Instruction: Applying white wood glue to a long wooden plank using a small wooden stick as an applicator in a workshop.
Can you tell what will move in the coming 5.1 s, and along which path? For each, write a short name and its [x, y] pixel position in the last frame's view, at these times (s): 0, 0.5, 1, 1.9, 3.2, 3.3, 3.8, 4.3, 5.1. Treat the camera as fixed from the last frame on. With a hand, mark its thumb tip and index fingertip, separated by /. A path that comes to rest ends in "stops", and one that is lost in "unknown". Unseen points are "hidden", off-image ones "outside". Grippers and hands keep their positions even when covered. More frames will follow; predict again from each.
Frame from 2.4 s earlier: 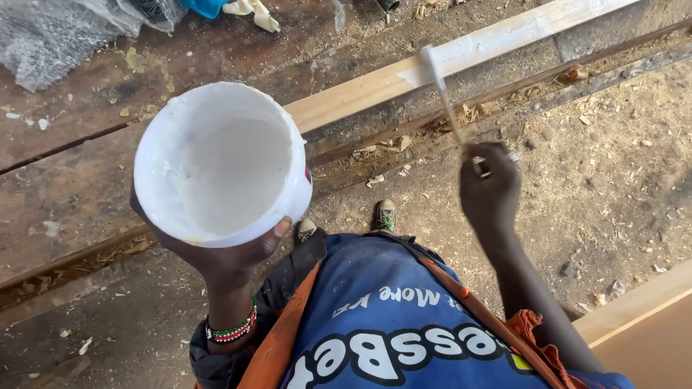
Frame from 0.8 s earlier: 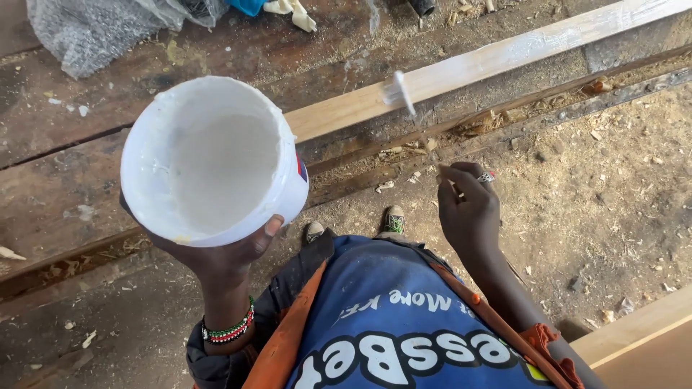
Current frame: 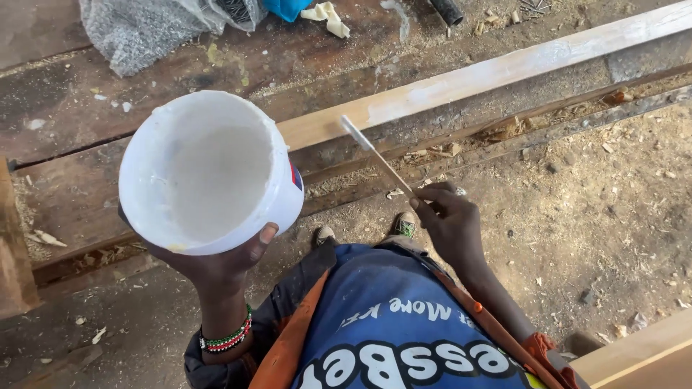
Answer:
white plastic glue tub: [210, 172] [183, 170] [177, 174] [172, 200] [104, 249] [62, 249] [22, 233] [25, 231] [24, 219]
thin wooden applicator stick: [398, 180] [406, 167] [427, 154] [388, 170] [330, 202] [341, 198] [335, 184] [312, 190] [374, 179]
left hand: [269, 227]/[128, 213] [248, 227]/[100, 216] [243, 233]/[101, 230] [237, 255]/[99, 262] [176, 306]/outside [146, 305]/outside [98, 293]/outside [102, 289]/outside [107, 278]/outside
right hand: [413, 202]/[413, 195] [421, 198]/[418, 192] [440, 183]/[440, 179] [405, 195]/[403, 188] [343, 227]/[341, 219] [356, 230]/[353, 220] [338, 209]/[343, 200] [322, 215]/[325, 205] [381, 209]/[384, 201]

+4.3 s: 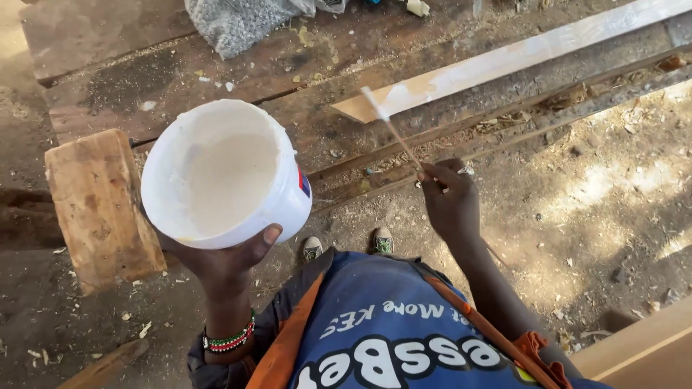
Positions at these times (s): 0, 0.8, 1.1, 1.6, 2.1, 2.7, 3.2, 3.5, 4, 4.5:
white plastic glue tub: [225, 174] [213, 167] [216, 167] [207, 182] [210, 186] [208, 183] [208, 185] [206, 187] [312, 192] [310, 189]
thin wooden applicator stick: [410, 153] [466, 141] [415, 155] [418, 156] [427, 150] [427, 152] [406, 162] [454, 144] [408, 215] [405, 210]
left hand: [273, 230]/[150, 198] [264, 225]/[138, 206] [262, 221]/[141, 176] [257, 232]/[137, 191] [258, 233]/[137, 197] [256, 232]/[136, 192] [258, 234]/[134, 197] [255, 232]/[141, 195] [335, 241]/[251, 181] [333, 237]/[250, 178]
right hand: [422, 175]/[421, 168] [473, 168]/[475, 161] [427, 178]/[426, 171] [428, 178]/[426, 168] [439, 171]/[436, 169] [435, 179]/[435, 174] [416, 180]/[416, 176] [460, 169]/[460, 167] [430, 226]/[433, 217] [427, 221]/[427, 220]

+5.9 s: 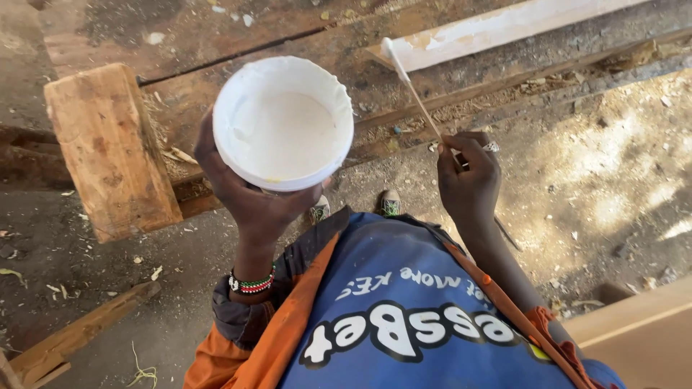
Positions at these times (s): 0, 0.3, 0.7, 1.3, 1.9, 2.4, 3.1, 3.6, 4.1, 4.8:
white plastic glue tub: [283, 124] [270, 128] [249, 135] [239, 136] [233, 133] [255, 121] [301, 119] [322, 122] [329, 128] [272, 144]
thin wooden applicator stick: [431, 122] [428, 124] [432, 119] [477, 113] [530, 111] [564, 95] [636, 69] [661, 64] [530, 107] [511, 96]
left hand: [318, 176]/[209, 121] [307, 177]/[197, 127] [288, 186]/[173, 136] [278, 187]/[164, 134] [274, 186]/[160, 133] [291, 171]/[186, 116] [339, 168]/[240, 112] [361, 171]/[262, 116] [364, 173]/[271, 120] [315, 187]/[210, 140]
right hand: [445, 148]/[442, 142] [442, 148]/[441, 142] [446, 145]/[445, 142] [485, 140]/[488, 132] [534, 135]/[535, 129] [567, 124]/[571, 110] [641, 99]/[640, 87] [663, 100]/[660, 90] [526, 137]/[527, 129] [514, 122]/[517, 114]

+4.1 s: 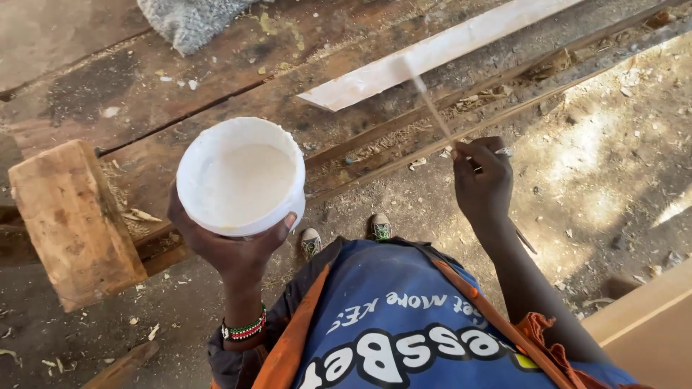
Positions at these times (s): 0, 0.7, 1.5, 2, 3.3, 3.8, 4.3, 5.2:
white plastic glue tub: [241, 177] [198, 195] [279, 202] [221, 182] [98, 85] stops
thin wooden applicator stick: [444, 128] [431, 120] [356, 217] [281, 110] outside hidden hidden hidden
long mitred wooden plank: [470, 35] [470, 35] [470, 35] [470, 35] [470, 35] [470, 35] [470, 35] outside
left hand: [285, 213]/[182, 178] [240, 233]/[127, 205] [295, 252]/[206, 197] [242, 234]/[135, 195] [435, 133]/[419, 108] [499, 124]/[500, 94] [505, 143]/[512, 126] [610, 34]/outside
right hand: [456, 153]/[455, 146] [444, 140]/[445, 133] [400, 217]/[383, 206] [410, 174]/[415, 164] [498, 181]/[493, 181] [598, 174]/[589, 173] outside outside

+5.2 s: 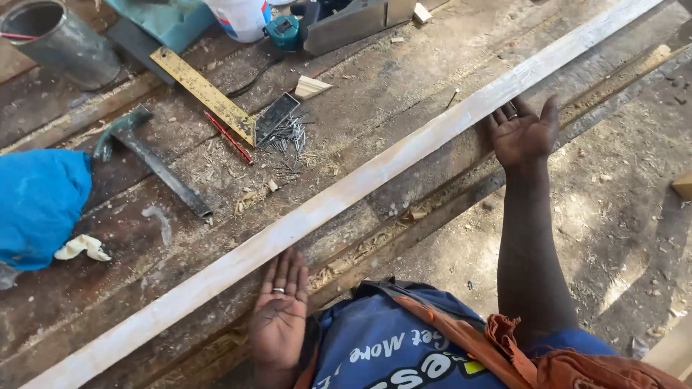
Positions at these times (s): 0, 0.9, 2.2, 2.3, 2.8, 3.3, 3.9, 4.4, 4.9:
long mitred wooden plank: [384, 168] [380, 166] [303, 182] [306, 190] [306, 211] [269, 219] [261, 199] [363, 97] outside
claw hammer: [155, 164] [155, 164] [155, 164] [155, 164] [155, 164] [154, 169] [172, 185] [436, 358] outside
left hand: [291, 300]/[277, 258] [250, 313]/[237, 288] [352, 252]/[319, 216] [350, 248]/[323, 218] [308, 261]/[295, 253] [171, 319]/[146, 291] outside unknown
right hand: [556, 98]/[506, 87] [540, 102]/[533, 96] [424, 185]/[398, 164] [412, 196]/[387, 170] [355, 243]/[339, 204] [192, 223]/[196, 196] [204, 253]/[204, 264] outside outside

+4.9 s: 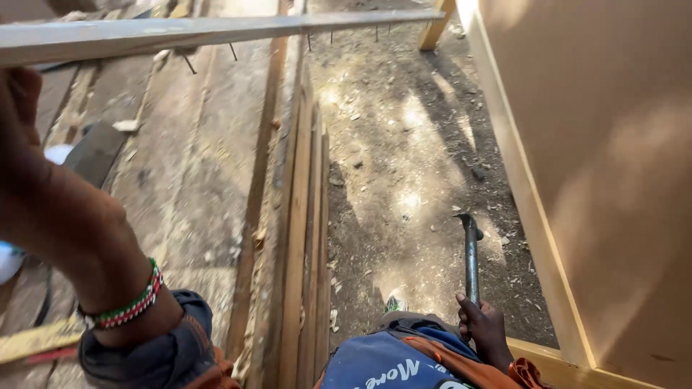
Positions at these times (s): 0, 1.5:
long mitred wooden plank: [130, 36] outside
claw hammer: [471, 265] outside
left hand: [28, 50]/[41, 60] [483, 35]/[486, 18]
right hand: [458, 294]/[464, 308] outside

